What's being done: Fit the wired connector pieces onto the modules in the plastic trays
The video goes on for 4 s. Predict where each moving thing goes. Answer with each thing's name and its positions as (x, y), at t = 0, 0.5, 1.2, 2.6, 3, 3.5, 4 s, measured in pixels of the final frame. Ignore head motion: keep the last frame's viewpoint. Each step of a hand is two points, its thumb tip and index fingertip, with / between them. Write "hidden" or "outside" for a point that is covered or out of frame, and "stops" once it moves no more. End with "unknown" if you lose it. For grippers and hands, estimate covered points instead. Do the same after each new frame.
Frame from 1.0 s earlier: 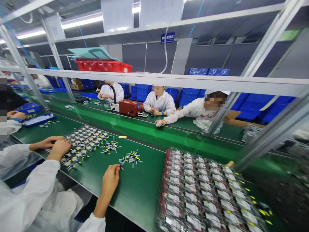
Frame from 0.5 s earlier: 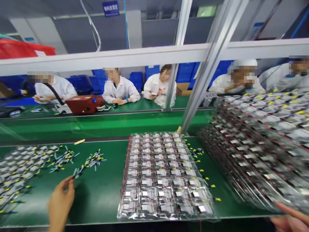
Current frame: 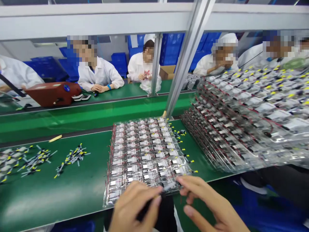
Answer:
black wired connector with yellow tip: (168, 186) (217, 189) (231, 176) (205, 175) stops
left hand: (154, 202)/(159, 193) (200, 194)/(203, 188) (184, 180)/(185, 181) (189, 185)/(189, 179) (189, 185)/(189, 180) stops
right hand: (187, 204)/(180, 186) (210, 193)/(205, 187) (225, 184)/(216, 177) (195, 177)/(190, 178) (195, 177)/(192, 182) stops

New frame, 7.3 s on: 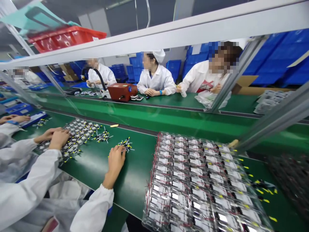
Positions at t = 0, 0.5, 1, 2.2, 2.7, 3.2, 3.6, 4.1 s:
black wired connector with yellow tip: (124, 148) (169, 183) outside outside outside outside stops
left hand: (125, 150)/(126, 149) (167, 188)/(167, 190) outside outside outside outside outside outside

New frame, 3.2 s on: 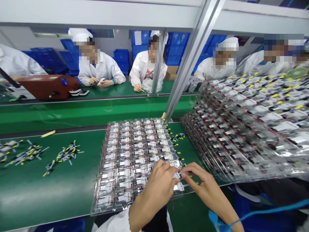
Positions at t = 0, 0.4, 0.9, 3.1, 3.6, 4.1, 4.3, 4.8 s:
black wired connector with yellow tip: hidden hidden hidden (61, 176) (109, 185) (199, 202) (210, 188) (214, 185)
left hand: (178, 179)/(179, 176) (178, 179)/(180, 176) (177, 179)/(180, 176) (66, 172)/(68, 175) (119, 205)/(121, 212) (182, 198)/(179, 202) (172, 179)/(175, 181) (170, 178)/(177, 181)

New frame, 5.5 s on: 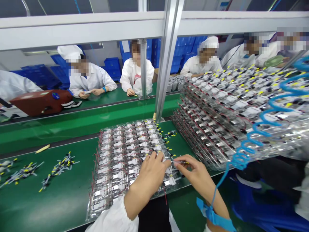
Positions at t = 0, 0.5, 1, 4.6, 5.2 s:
black wired connector with yellow tip: (182, 162) (178, 159) (174, 160) (172, 163) (172, 163)
black wired connector with yellow tip: hidden hidden hidden (95, 149) (178, 155)
left hand: (158, 167)/(168, 165) (162, 167)/(167, 164) (164, 166)/(164, 163) (102, 148)/(103, 148) (168, 153)/(170, 149)
right hand: (175, 162)/(174, 163) (172, 161)/(171, 160) (169, 161)/(168, 162) (171, 178)/(169, 166) (180, 157)/(180, 155)

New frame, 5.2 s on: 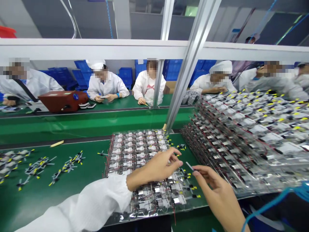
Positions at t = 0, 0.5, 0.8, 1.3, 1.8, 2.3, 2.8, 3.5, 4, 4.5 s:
black wired connector with yellow tip: (194, 169) (193, 168) (181, 166) (179, 164) (176, 166) (175, 166) (175, 165) (180, 169) hidden hidden
black wired connector with yellow tip: (102, 153) (102, 153) (102, 153) (102, 153) (102, 153) (102, 153) (102, 153) (102, 153) (101, 157) (110, 170)
left hand: (182, 165)/(183, 162) (169, 170)/(175, 169) (174, 172)/(175, 164) (176, 175)/(174, 164) (176, 174)/(174, 165) (176, 173)/(174, 150) (174, 173)/(175, 155) (125, 157)/(130, 154) (100, 158)/(104, 156) (120, 174)/(128, 167)
right hand: (194, 172)/(193, 170) (189, 168)/(186, 168) (180, 166)/(177, 166) (177, 163)/(174, 164) (175, 164)/(174, 167) stops

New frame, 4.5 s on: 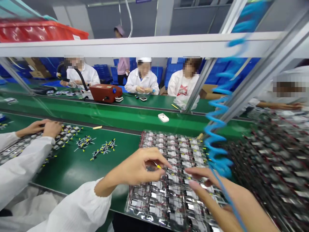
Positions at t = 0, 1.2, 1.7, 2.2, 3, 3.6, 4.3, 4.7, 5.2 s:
black wired connector with yellow tip: (155, 165) (229, 178) (222, 177) (220, 176) (218, 176) stops
left hand: (163, 172)/(172, 169) (203, 175)/(209, 177) (209, 182)/(209, 172) (210, 182)/(209, 174) (210, 182)/(208, 174) (211, 183)/(209, 174) stops
right hand: (197, 187)/(193, 175) (225, 177)/(220, 174) (215, 175)/(212, 175) (216, 175)/(213, 176) (214, 175)/(211, 177) stops

